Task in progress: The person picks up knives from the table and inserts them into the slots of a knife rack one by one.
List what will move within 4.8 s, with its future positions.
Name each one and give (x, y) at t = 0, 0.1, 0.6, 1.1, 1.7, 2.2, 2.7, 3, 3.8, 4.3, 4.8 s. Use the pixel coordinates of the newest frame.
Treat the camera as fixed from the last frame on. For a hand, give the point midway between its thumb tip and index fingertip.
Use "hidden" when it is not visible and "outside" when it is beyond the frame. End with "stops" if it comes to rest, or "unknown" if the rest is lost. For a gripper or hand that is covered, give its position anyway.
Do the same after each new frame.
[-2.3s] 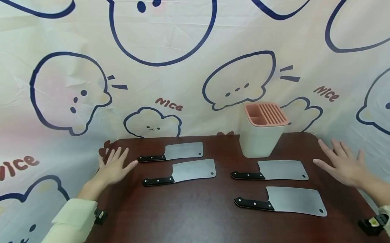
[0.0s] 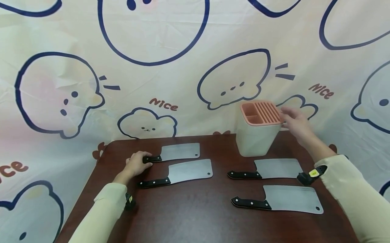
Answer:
black-handled steel cleaver: (168, 153) (167, 153) (168, 152) (166, 151) (164, 149) (163, 145) (166, 140) (168, 138) (168, 136) (177, 129) (194, 124)
left hand: (148, 159) (147, 160) (148, 159) (147, 159) (140, 152) (140, 140) (144, 127) (149, 122) (160, 110) (172, 100) (191, 94)
right hand: (277, 109) (275, 110) (276, 112) (275, 113) (276, 112) (276, 113) (276, 113) (276, 112) (275, 112) (276, 107) (261, 99)

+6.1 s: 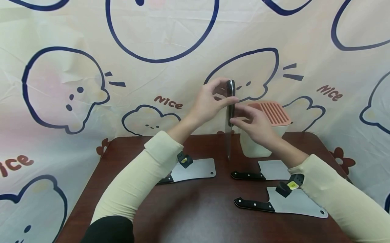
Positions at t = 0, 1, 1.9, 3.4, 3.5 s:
black-handled steel cleaver: (230, 122) (236, 119) (272, 84) (280, 79) (278, 82)
left hand: (232, 91) (196, 108) (169, 148) (154, 183) (154, 183)
right hand: (226, 113) (233, 111) (273, 73) (282, 65) (280, 68)

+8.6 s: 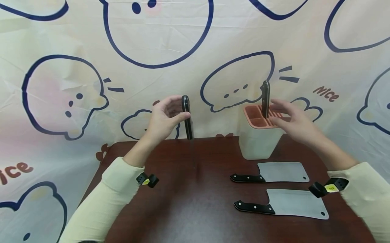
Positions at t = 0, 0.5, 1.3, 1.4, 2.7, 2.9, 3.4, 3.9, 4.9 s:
black-handled steel cleaver: (190, 137) (199, 136) (214, 134) (215, 134) (227, 134) (228, 135) (229, 136) (240, 136) (279, 117)
left hand: (184, 106) (195, 104) (211, 103) (213, 103) (227, 103) (227, 103) (225, 101) (212, 104) (215, 140)
right hand: (265, 109) (259, 110) (243, 113) (242, 113) (224, 120) (224, 120) (225, 120) (238, 118) (285, 96)

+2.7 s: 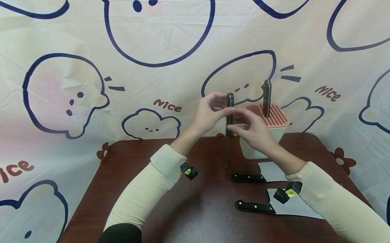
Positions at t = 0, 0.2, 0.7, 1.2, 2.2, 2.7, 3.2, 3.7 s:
black-handled steel cleaver: (229, 134) (229, 135) (230, 136) (241, 135) (281, 117) (301, 98) (309, 83) (303, 77)
left hand: (228, 103) (228, 102) (227, 101) (213, 103) (216, 139) (223, 156) (233, 176) (239, 186)
right hand: (226, 120) (226, 119) (226, 120) (239, 118) (287, 95) (309, 76) (319, 59) (313, 52)

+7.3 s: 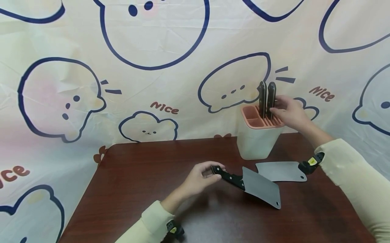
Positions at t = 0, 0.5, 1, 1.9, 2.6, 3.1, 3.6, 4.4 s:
black-handled steel cleaver: (250, 184) (237, 179) (221, 171) (200, 155) (196, 148) (200, 144) (209, 141) (221, 138)
left hand: (219, 172) (210, 161) (198, 147) (186, 128) (189, 119) (196, 114) (204, 110) (218, 107)
right hand: (266, 102) (268, 102) (275, 101) (272, 103) (259, 107) (248, 109) (238, 115) (226, 119)

